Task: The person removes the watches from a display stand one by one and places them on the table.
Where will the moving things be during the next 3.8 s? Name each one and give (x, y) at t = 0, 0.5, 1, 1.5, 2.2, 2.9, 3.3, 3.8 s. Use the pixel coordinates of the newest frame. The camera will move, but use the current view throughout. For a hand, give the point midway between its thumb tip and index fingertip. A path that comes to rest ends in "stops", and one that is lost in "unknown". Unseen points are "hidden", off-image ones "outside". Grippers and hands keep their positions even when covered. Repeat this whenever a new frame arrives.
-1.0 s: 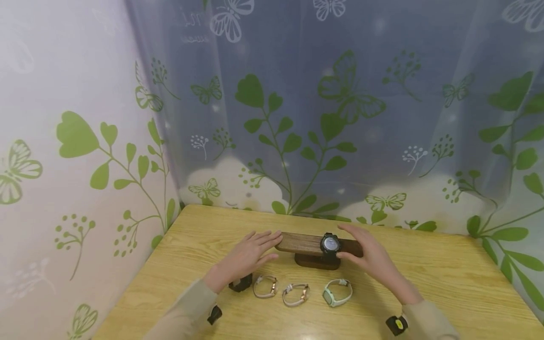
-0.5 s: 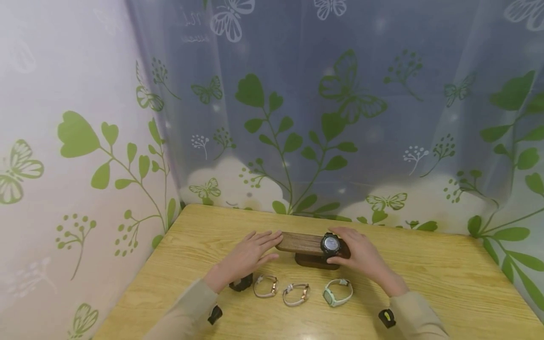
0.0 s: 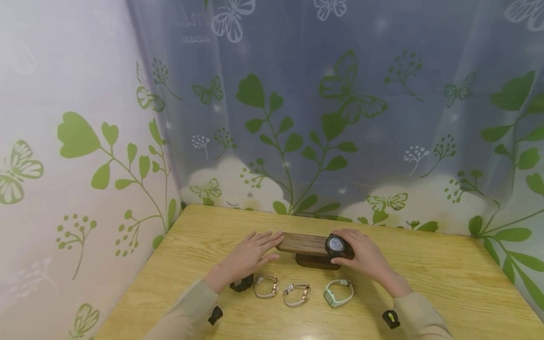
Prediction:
black round-faced watch: (336, 246) (351, 247) (364, 249) (380, 251) (390, 279) (371, 299) (371, 307) (372, 305)
right hand: (329, 242) (343, 245) (356, 245) (370, 247) (379, 275) (362, 293) (358, 300) (359, 297)

